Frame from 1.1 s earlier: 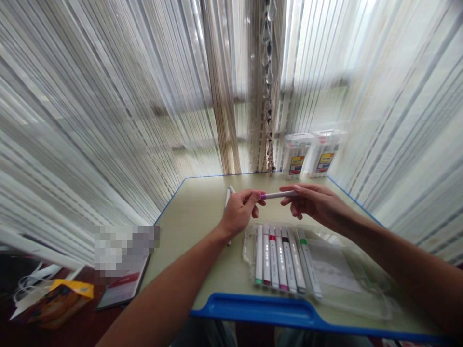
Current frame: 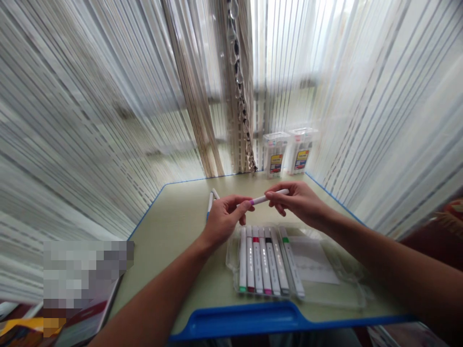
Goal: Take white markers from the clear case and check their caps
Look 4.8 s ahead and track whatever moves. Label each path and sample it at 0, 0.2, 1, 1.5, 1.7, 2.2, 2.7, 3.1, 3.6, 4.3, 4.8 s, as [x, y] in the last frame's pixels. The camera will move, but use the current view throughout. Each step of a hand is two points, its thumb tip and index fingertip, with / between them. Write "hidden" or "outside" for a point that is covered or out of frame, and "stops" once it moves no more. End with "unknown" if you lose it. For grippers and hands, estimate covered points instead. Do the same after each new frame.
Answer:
white marker with purple band: [263, 199] [262, 195] [263, 209] [252, 194] [253, 196] [261, 211] [257, 196] [255, 197] [263, 200] [264, 199] [264, 210]
left hand: [252, 203]/[254, 201] [245, 199]/[251, 195] [260, 214]/[256, 213] [238, 192]/[243, 195] [244, 197]/[246, 197] [261, 214]/[262, 216] [242, 195]/[250, 196] [245, 199]/[248, 199] [255, 207]/[256, 205] [254, 206]/[253, 201] [264, 213]/[262, 211]
right hand: [267, 195]/[266, 198] [271, 187]/[271, 193] [262, 214]/[264, 213] [274, 185]/[264, 187] [272, 187]/[266, 191] [262, 215]/[262, 214] [273, 187]/[266, 191] [270, 187]/[265, 194] [266, 200]/[266, 200] [269, 198]/[270, 200] [265, 213]/[261, 211]

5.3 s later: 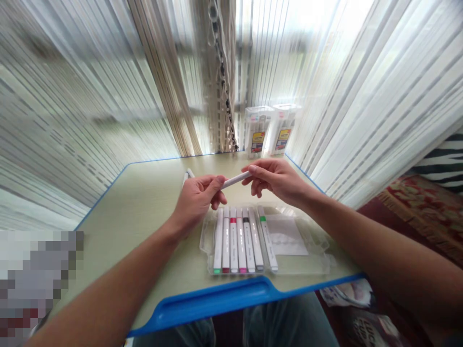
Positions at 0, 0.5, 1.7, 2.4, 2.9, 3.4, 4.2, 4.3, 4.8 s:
white marker with purple band: [234, 179] [234, 176] [241, 201] [244, 183] [244, 197] [251, 184] [287, 238] [284, 237] [275, 238]
left hand: [227, 178]/[230, 186] [224, 178]/[226, 182] [241, 207]/[241, 201] [234, 193]/[235, 190] [236, 202]/[239, 194] [231, 194]/[239, 185] [266, 216]/[272, 212] [268, 218]/[273, 215] [269, 226]/[276, 217]
right hand: [251, 168]/[243, 174] [252, 165]/[250, 171] [241, 202]/[236, 202] [255, 185]/[257, 176] [256, 207]/[253, 199] [271, 188]/[267, 187] [298, 259]/[288, 257] [295, 262]/[284, 256] [281, 267]/[274, 259]

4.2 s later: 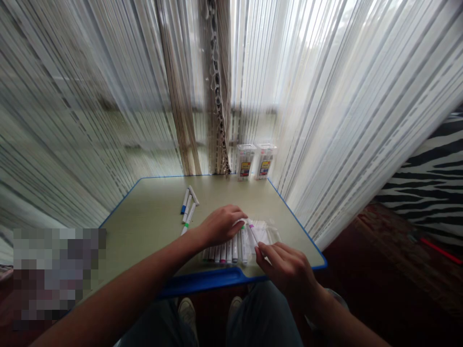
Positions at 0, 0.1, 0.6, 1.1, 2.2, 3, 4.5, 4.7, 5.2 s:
white marker with light green band: [188, 219] [188, 219] [188, 219] [188, 219] [180, 212] [211, 200] [216, 193] stops
left hand: [244, 224]/[249, 222] [245, 226]/[249, 225] [246, 232]/[252, 226] [245, 234]/[251, 227] [192, 226]/[190, 216] [207, 204]/[211, 204] [203, 195]/[211, 192] [207, 201]/[211, 191] [202, 195]/[209, 194]
right hand: [259, 252]/[255, 252] [257, 254]/[252, 251] [250, 260]/[246, 255] [250, 265]/[246, 253] [217, 198]/[221, 195] [222, 189]/[218, 192] [229, 185]/[227, 189] stops

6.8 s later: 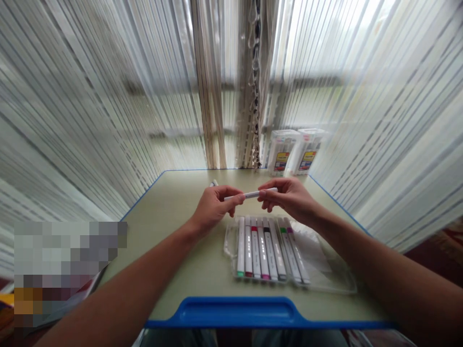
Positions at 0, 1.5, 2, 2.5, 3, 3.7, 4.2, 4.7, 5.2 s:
white marker with light green band: [250, 195] [260, 201] [255, 197] [245, 187] [245, 186] [254, 200] [250, 187] [256, 196] [260, 192]
left hand: [247, 199]/[245, 198] [248, 196]/[256, 198] [247, 198]/[247, 199] [235, 185]/[235, 188] [229, 179]/[234, 185] [254, 202]/[255, 201] [231, 183]/[239, 184] [253, 200]/[252, 197] [246, 194]/[252, 194]
right hand: [262, 195]/[258, 193] [252, 208]/[257, 207] [255, 201]/[257, 201] [266, 185]/[259, 183] [269, 181]/[262, 183] [257, 201]/[255, 203] [270, 180]/[260, 183] [260, 195]/[257, 194] [262, 190]/[262, 194]

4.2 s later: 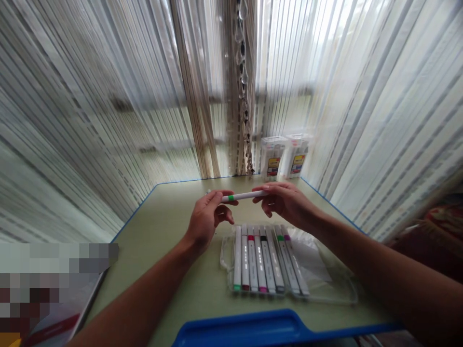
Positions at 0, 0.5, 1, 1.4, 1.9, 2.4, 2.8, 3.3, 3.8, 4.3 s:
white marker with light green band: [244, 196] [250, 204] [253, 200] [256, 197] [256, 197] [256, 199] [249, 210] [249, 212] [239, 198] [244, 191]
left hand: [224, 193]/[233, 193] [247, 208]/[246, 205] [240, 203]/[246, 202] [237, 204]/[246, 195] [238, 203]/[243, 198] [241, 207]/[244, 203] [248, 216]/[244, 214] [248, 213]/[249, 214] [228, 193]/[232, 197] [221, 191]/[228, 189]
right hand: [262, 187]/[253, 190] [254, 203]/[251, 202] [256, 198]/[256, 202] [259, 193]/[262, 199] [259, 195]/[261, 200] [257, 198]/[256, 200] [249, 218]/[250, 214] [249, 216]/[251, 215] [259, 193]/[249, 193] [264, 184]/[257, 186]

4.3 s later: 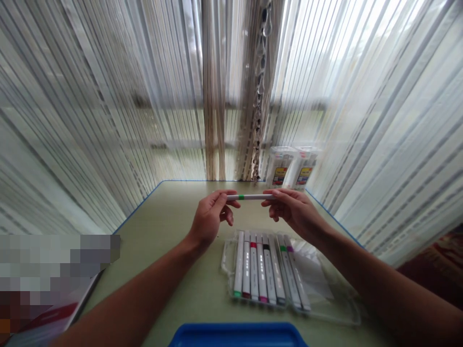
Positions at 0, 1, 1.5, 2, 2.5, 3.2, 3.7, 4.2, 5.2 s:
white marker with light green band: [252, 197] [254, 217] [254, 211] [249, 199] [254, 199] [253, 212] [254, 219] [250, 205] [255, 202]
left hand: [230, 194]/[236, 193] [256, 220]/[255, 218] [250, 212]/[251, 211] [234, 197]/[237, 199] [238, 200]/[242, 196] [252, 216]/[245, 217] [257, 221]/[256, 221] [243, 206]/[245, 207] [242, 204]/[243, 202]
right hand: [273, 192]/[265, 194] [258, 219]/[257, 219] [262, 207]/[258, 214] [270, 195]/[263, 195] [270, 195]/[267, 196] [261, 213]/[262, 212] [257, 222]/[257, 221] [269, 196]/[261, 200] [266, 201]/[262, 204]

